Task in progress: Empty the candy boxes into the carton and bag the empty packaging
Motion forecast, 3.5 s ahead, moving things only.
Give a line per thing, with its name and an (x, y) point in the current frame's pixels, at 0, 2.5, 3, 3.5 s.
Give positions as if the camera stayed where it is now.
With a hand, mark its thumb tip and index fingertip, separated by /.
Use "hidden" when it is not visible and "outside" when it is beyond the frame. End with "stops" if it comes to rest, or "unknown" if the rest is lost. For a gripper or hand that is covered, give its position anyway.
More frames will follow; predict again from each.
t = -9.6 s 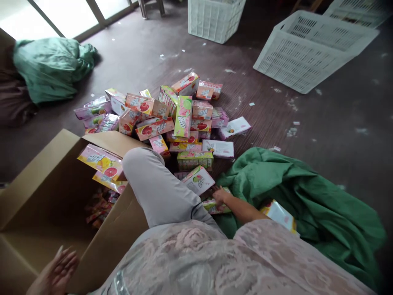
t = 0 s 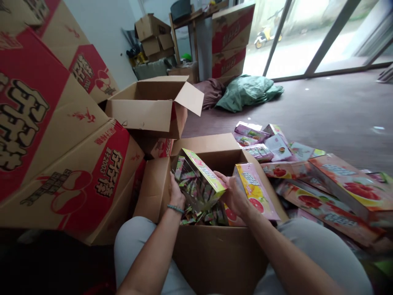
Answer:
purple passion fruit candy box: hidden outside outside (290, 215)
left hand: (172, 173)/(180, 170) (200, 219)/(191, 219) (230, 210)/(220, 201) (289, 221)/(276, 193)
right hand: (229, 174)/(213, 173) outside/(296, 290) outside (296, 199)/(294, 162)

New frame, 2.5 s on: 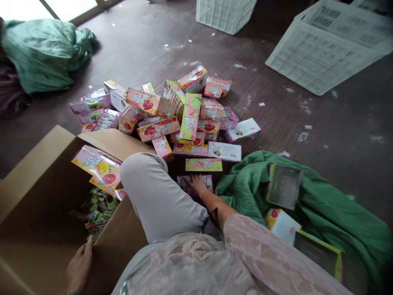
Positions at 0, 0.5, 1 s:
purple passion fruit candy box: (195, 184) (215, 186) (2, 225)
left hand: (96, 237)/(94, 245) (80, 217)/(74, 216) outside/(9, 204)
right hand: (192, 192)/(184, 179) (217, 180)/(221, 163) outside

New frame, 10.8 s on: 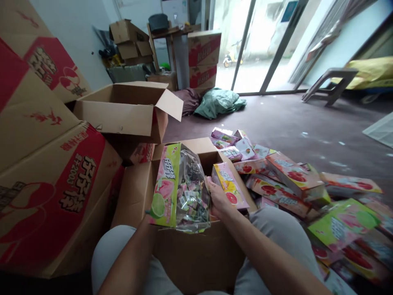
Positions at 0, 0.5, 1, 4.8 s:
green guava candy box: (178, 187) (244, 179) hidden hidden
pink and yellow grapefruit candy box: (230, 185) (230, 185) (230, 185) (173, 177)
right hand: (203, 174)/(206, 183) (288, 175)/(289, 183) unknown

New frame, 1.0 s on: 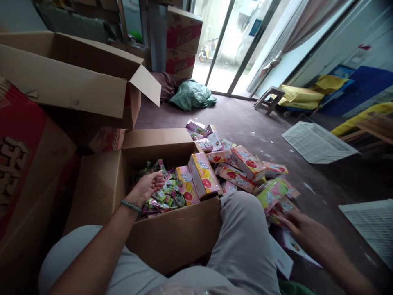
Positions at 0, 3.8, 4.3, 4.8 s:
pink and yellow grapefruit candy box: (204, 174) (143, 166) (142, 165) (144, 171)

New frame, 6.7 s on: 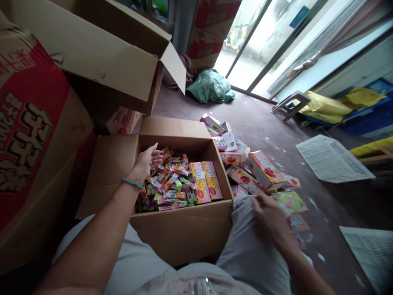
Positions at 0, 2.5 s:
pink and yellow grapefruit candy box: (200, 182) (167, 166)
right hand: (246, 193)/(245, 196) (202, 148)/(202, 159)

